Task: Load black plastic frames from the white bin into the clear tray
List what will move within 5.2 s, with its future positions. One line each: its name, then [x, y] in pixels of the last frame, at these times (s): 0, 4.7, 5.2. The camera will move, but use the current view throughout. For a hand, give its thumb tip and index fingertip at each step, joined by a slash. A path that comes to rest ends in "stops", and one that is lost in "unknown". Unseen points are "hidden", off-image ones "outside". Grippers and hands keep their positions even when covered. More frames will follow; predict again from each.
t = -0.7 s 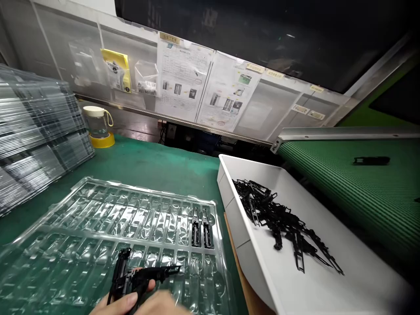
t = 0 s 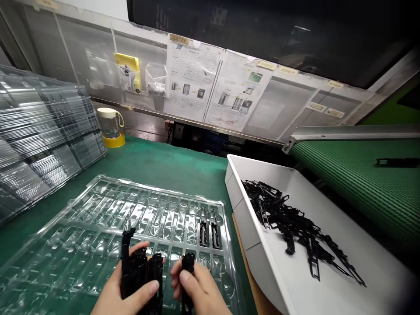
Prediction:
bunch of black plastic frames: [140, 278] hidden [121, 290]
bunch of black plastic frames: [188, 280] [170, 277] [167, 287]
right hand: [178, 269]/[172, 272] [169, 256]/[171, 254] [163, 261]/[159, 255]

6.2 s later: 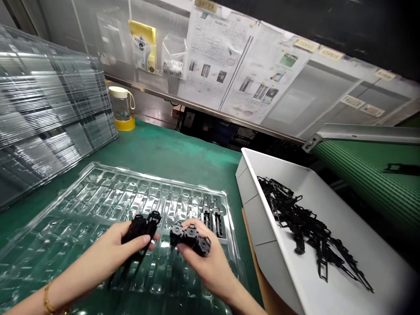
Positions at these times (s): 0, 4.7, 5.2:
bunch of black plastic frames: [190, 240] [195, 257] [171, 259]
right hand: [182, 244]/[175, 236] [190, 250]/[182, 245] [162, 253]/[161, 248]

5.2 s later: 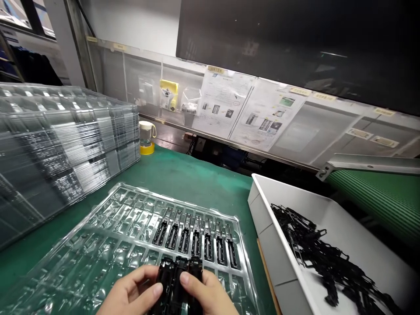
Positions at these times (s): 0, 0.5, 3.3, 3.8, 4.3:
bunch of black plastic frames: [188, 283] [164, 254] hidden hidden hidden
handful of black plastic frames: hidden hidden [392, 311] [176, 298] [181, 299]
right hand: [181, 274]/[176, 272] [155, 258]/[153, 258] [364, 309]/[352, 281] outside/[190, 275] [192, 314]/[185, 287]

